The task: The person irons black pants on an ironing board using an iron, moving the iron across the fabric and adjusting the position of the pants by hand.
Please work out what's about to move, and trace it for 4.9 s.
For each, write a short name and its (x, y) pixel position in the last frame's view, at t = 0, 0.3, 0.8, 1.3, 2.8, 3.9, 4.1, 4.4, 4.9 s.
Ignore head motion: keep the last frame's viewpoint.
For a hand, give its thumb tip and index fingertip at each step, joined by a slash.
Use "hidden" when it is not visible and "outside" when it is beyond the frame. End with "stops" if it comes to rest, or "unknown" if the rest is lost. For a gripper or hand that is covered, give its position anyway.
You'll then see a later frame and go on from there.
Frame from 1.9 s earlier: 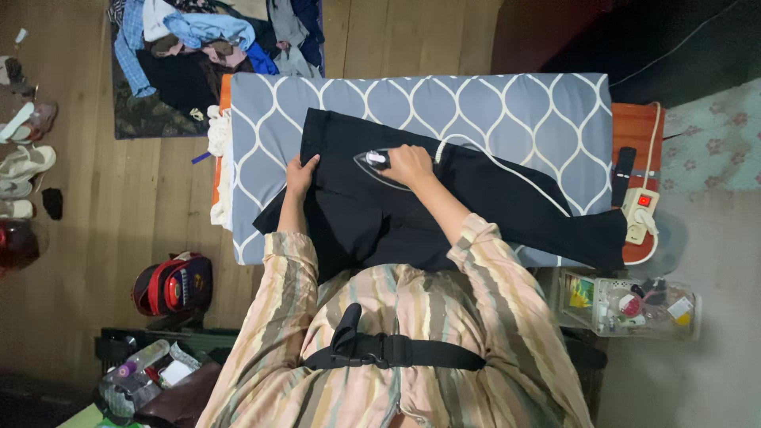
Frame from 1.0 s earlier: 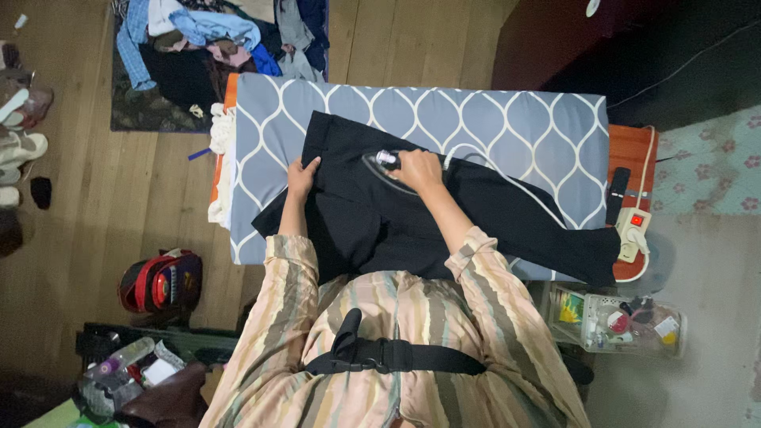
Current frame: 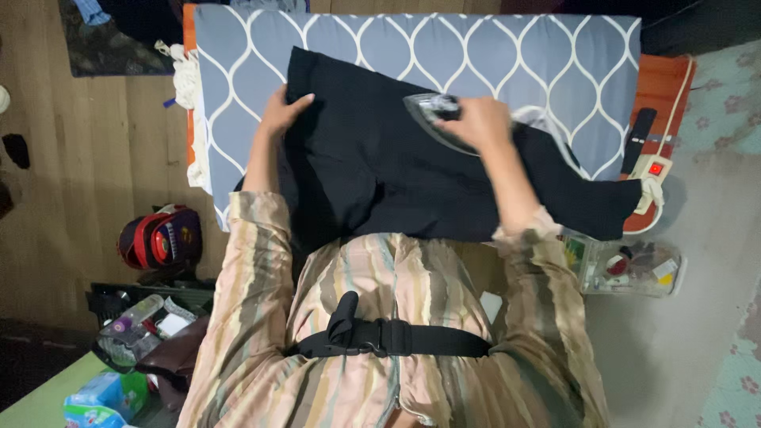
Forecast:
electric iron: (447, 119) (373, 101) (380, 108) (387, 100) (382, 117) (366, 116) (366, 127) (369, 113) (373, 110)
left hand: (312, 101)/(306, 93) (306, 72)/(304, 72) (306, 77)/(307, 72) (307, 76)/(310, 74) (301, 101)/(298, 100) stops
right hand: (437, 127)/(461, 114) (371, 111)/(385, 97) (384, 121)/(393, 106) (388, 113)/(401, 98) (377, 122)/(395, 111) (359, 123)/(376, 113) (365, 135)/(378, 123) (363, 121)/(378, 110) (366, 116)/(386, 107)

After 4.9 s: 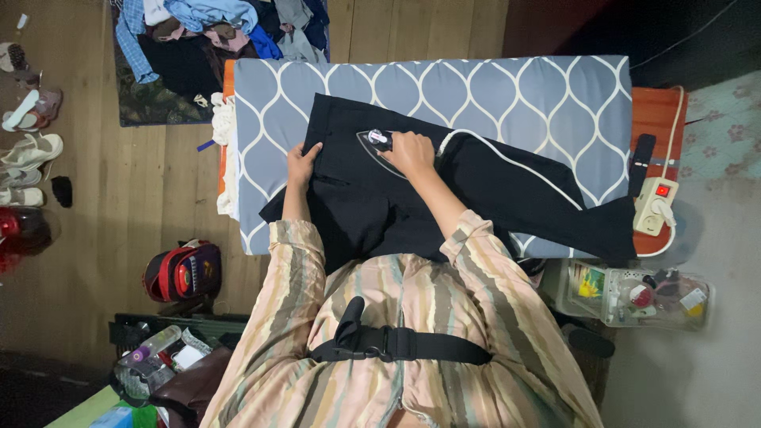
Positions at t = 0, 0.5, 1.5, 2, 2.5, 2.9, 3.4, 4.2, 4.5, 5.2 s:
electric iron: (385, 150) (390, 160) (464, 146) (404, 132) (381, 124) (404, 130) (484, 153) (381, 173) (375, 169) (369, 167)
black pants: (410, 196) (414, 197) (419, 197) (423, 189) (415, 191) (421, 191) (425, 190) (408, 207) (405, 207) (402, 203)
left hand: (319, 144)/(320, 144) (320, 143)/(319, 143) (320, 150)/(319, 150) (336, 122)/(327, 121) (326, 118)/(328, 120) (326, 118)/(328, 117) (326, 116)/(327, 116) (319, 151)/(315, 145) (319, 155)/(318, 155) (317, 153)/(319, 156)
right hand: (379, 155)/(397, 147) (393, 168)/(402, 160) (457, 151)/(475, 144) (401, 139)/(417, 128) (379, 130)/(393, 120) (399, 138)/(415, 129) (475, 158)/(493, 151) (375, 178)/(392, 168) (371, 175)/(383, 164) (366, 175)/(380, 164)

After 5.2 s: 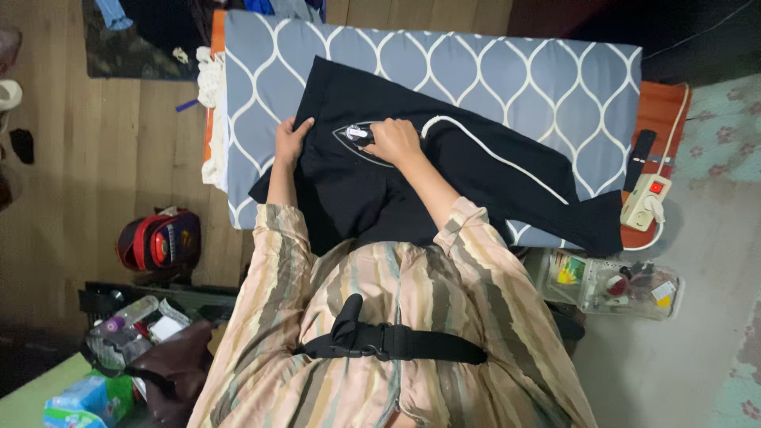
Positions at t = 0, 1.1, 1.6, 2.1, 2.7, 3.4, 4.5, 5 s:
electric iron: (367, 139) (457, 137) (453, 136) (419, 136) (370, 121) (388, 133) (424, 136) (502, 115)
black pants: (398, 178) (416, 167) (417, 168) (415, 172) (402, 174) (410, 174) stops
right hand: (364, 147)/(379, 137) (442, 145)/(462, 134) (441, 141)/(462, 135) (410, 143)/(429, 134) (364, 126)/(382, 119) (382, 138)/(400, 128) (413, 143)/(435, 138) (486, 119)/(511, 113)

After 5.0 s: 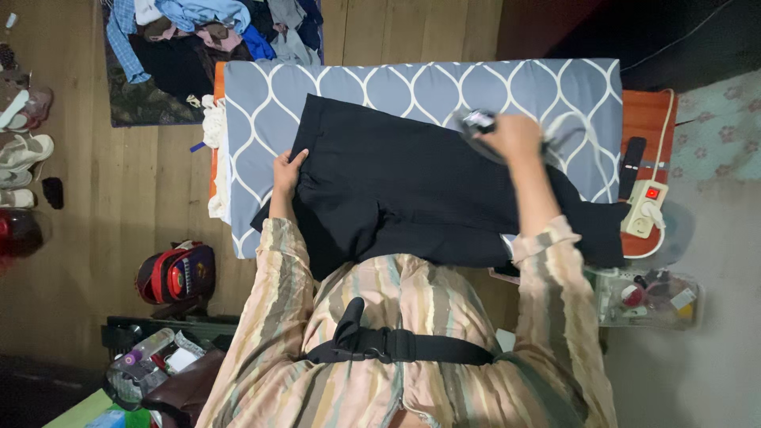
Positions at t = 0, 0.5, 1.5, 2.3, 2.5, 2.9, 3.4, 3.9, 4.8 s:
electric iron: (487, 133) (546, 114) (573, 115) (573, 115) (573, 115) (551, 136) (570, 113) (415, 142) (395, 135)
black pants: (410, 193) (407, 189) (370, 130) (398, 139) (394, 150) (394, 163) (393, 143) (372, 150) (364, 152)
left hand: (306, 150)/(308, 152) (305, 151)/(306, 151) (259, 106)/(245, 88) (366, 146)/(371, 136) (363, 168)/(371, 156) (398, 171)/(396, 147) (394, 152)/(384, 120) (343, 144)/(330, 120) (336, 156)/(325, 133)
right hand: (474, 138)/(497, 131) (533, 121)/(566, 98) unknown

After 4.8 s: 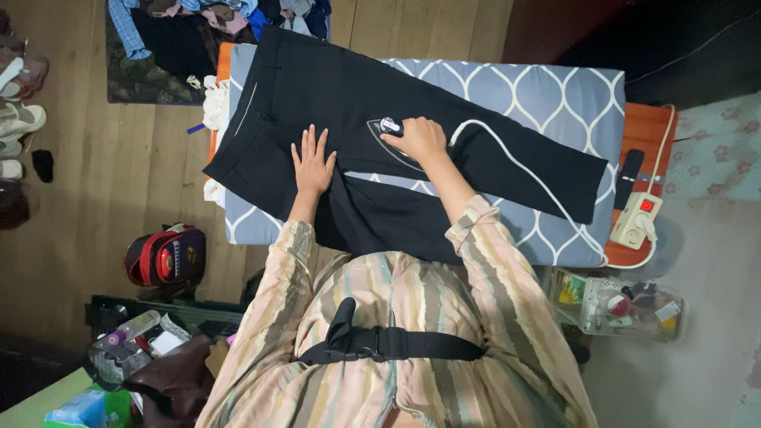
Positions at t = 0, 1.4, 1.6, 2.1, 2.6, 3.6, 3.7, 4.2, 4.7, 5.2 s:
electric iron: (397, 139) (494, 159) (431, 152) (385, 154) (468, 168) (387, 164) (387, 161) (393, 159) (399, 154) (413, 158)
right hand: (382, 139)/(407, 134) (476, 151)/(502, 152) (416, 148)/(441, 143) (373, 160)/(394, 152) (453, 172)/(480, 165) (376, 173)/(397, 159) (375, 170)/(394, 157) (379, 166)/(400, 157) (384, 162)/(406, 155) (400, 166)/(421, 158)

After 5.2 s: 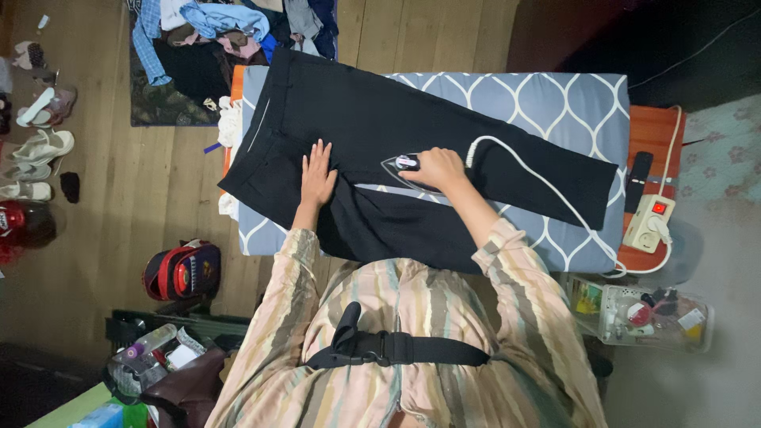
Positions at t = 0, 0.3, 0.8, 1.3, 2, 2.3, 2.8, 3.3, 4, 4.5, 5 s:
electric iron: (415, 170) (445, 173) (484, 177) (527, 180) (385, 154) (381, 153) (386, 150) (391, 153) (400, 148) (411, 144) (415, 145)
right hand: (403, 178)/(424, 170) (431, 179)/(454, 172) (469, 179)/(494, 173) (514, 173)/(536, 174) (373, 149)/(392, 139) (368, 151)/(389, 143) (373, 147)/(394, 141) (378, 150)/(398, 142) (386, 145)/(408, 143) (398, 133)/(420, 135) (402, 135)/(424, 136)

